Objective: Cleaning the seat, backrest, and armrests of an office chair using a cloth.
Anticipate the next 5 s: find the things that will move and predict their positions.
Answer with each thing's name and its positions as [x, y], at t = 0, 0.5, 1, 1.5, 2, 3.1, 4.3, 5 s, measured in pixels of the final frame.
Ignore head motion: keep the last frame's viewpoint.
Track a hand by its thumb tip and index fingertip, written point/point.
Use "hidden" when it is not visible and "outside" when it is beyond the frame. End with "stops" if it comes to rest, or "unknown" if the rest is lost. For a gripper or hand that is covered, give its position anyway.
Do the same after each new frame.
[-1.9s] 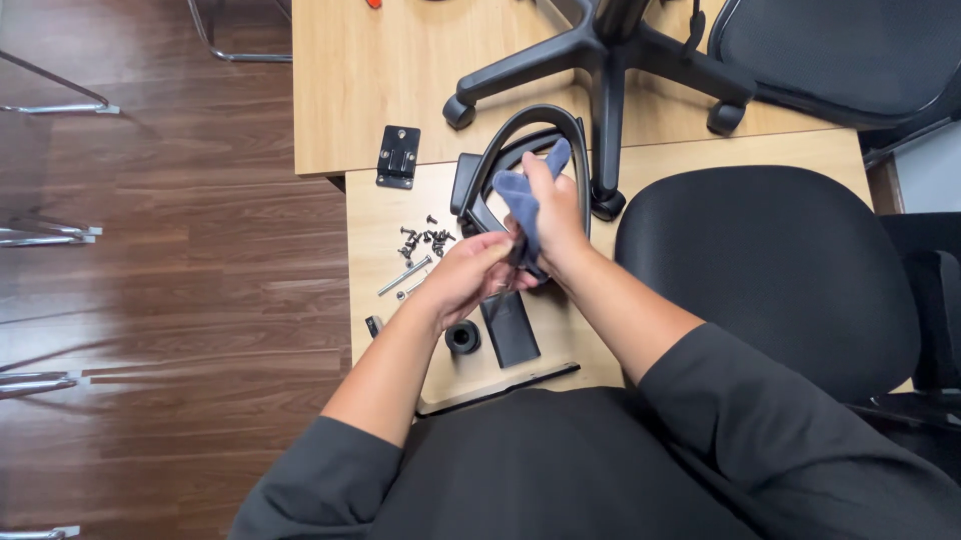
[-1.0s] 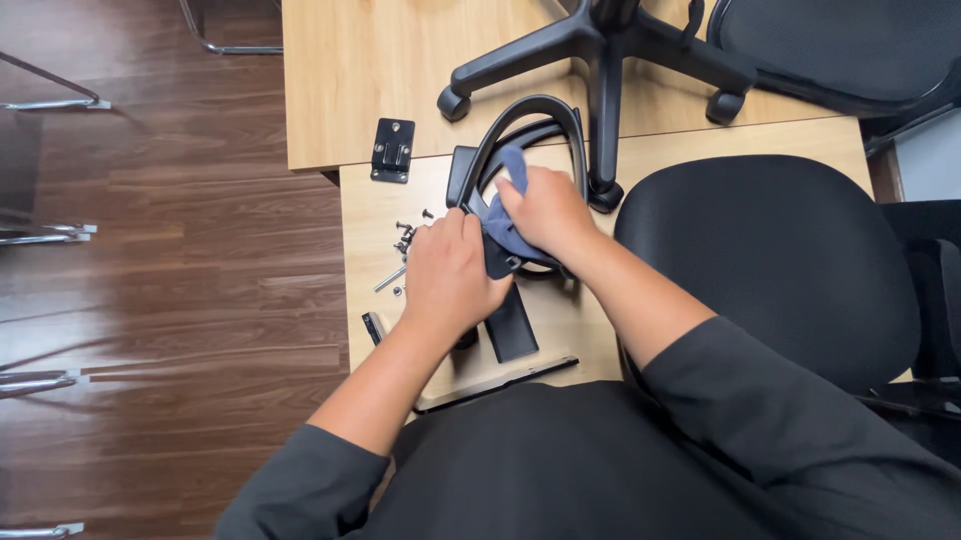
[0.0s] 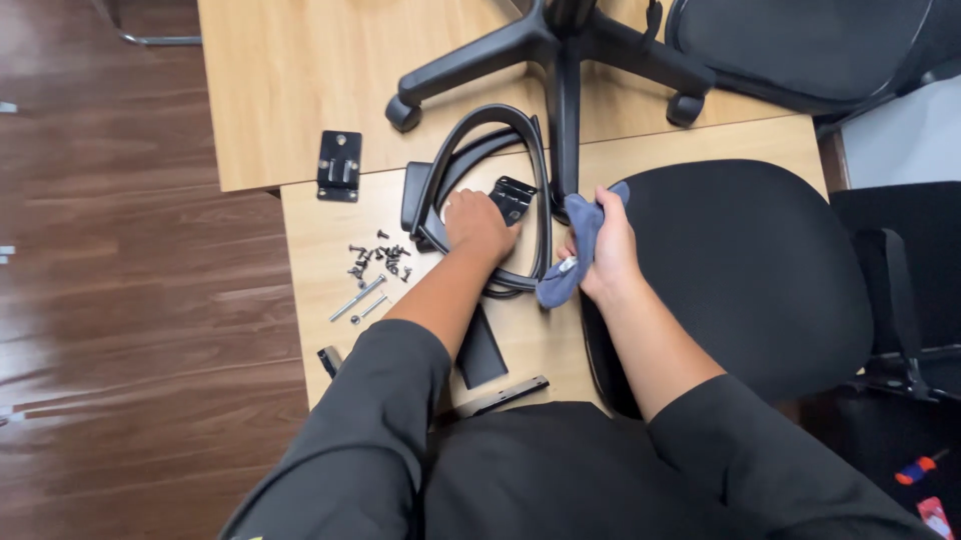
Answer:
blue cloth: [578, 243] [549, 231] [558, 225] [484, 233] [508, 207] [449, 216] [511, 192] [537, 199]
black metal bracket plate: [509, 201] [501, 205] [488, 215] stops
black metal bracket plate: [339, 165] [339, 165] [339, 165] [339, 165] [340, 151] hidden [500, 301] [487, 280]
left hand: [522, 228]/[480, 204] [509, 241]/[471, 209] [513, 189]/[521, 213] [475, 194]/[473, 183] [362, 171]/[319, 159] [436, 203]/[475, 192] [467, 271]/[505, 280] [447, 262]/[503, 271]
right hand: [600, 190]/[582, 216] [565, 209]/[560, 198] [558, 196]/[553, 190] [498, 244]/[474, 214] [515, 197]/[502, 175] [480, 253]/[447, 185] [537, 173]/[541, 201] [536, 221]/[525, 200]

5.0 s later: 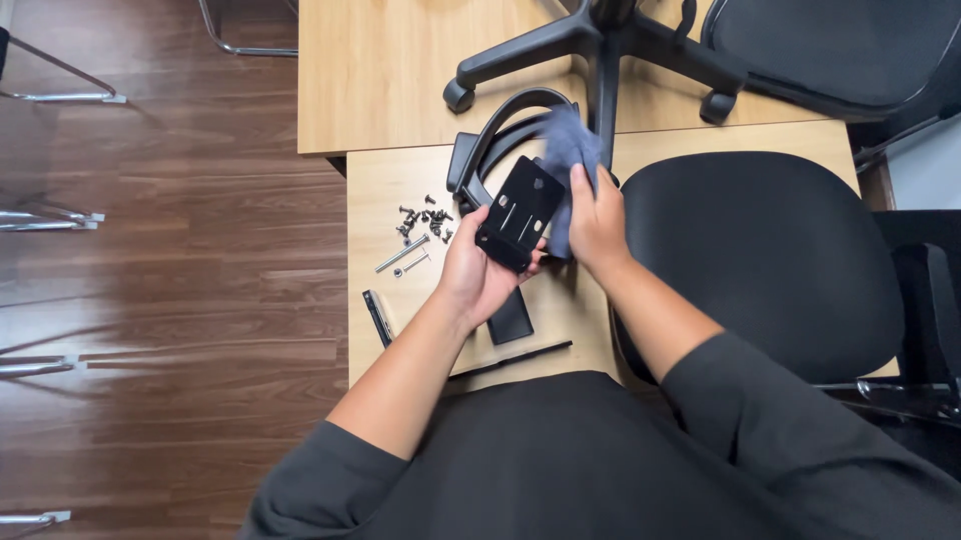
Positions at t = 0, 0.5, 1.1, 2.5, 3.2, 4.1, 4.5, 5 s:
blue cloth: [568, 158] [552, 163] [547, 256] [545, 187] [531, 179] [607, 228] [601, 231] [600, 192]
black metal bracket plate: [520, 213] [521, 233] [518, 211] [514, 247] [527, 243] [538, 184] [529, 188] [525, 184]
left hand: [484, 207]/[533, 219] [489, 218]/[528, 230] [527, 235]/[496, 165] [500, 201]/[540, 216] [544, 264]/[514, 154] [545, 208]/[509, 163] [537, 215]/[507, 174] [587, 211]/[582, 186]
right hand: [566, 176]/[557, 161] [563, 168]/[551, 165] [537, 203]/[516, 219] [554, 169]/[536, 158] [516, 185]/[538, 173] [613, 176]/[602, 202] [616, 179]/[598, 205] [618, 183]/[605, 181]

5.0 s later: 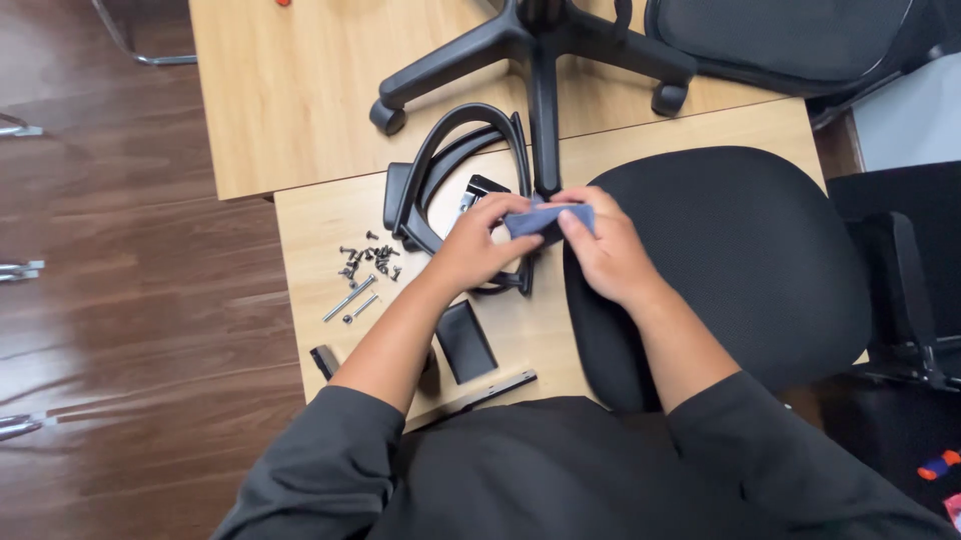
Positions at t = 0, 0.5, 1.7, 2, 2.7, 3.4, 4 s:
blue cloth: [547, 220] [554, 305] [589, 324] [589, 297] [607, 355] [589, 313] [614, 288]
left hand: [535, 242]/[528, 213] [513, 251]/[525, 248] [524, 339]/[476, 269] [506, 329]/[464, 253] [627, 378]/[635, 325] [566, 295]/[567, 283] [589, 287]/[568, 258]
right hand: [563, 214]/[551, 207] [581, 265]/[556, 262] [653, 295]/[633, 283] [675, 285]/[662, 273] [607, 323]/[600, 304] [614, 298]/[615, 275] [655, 278]/[660, 257]

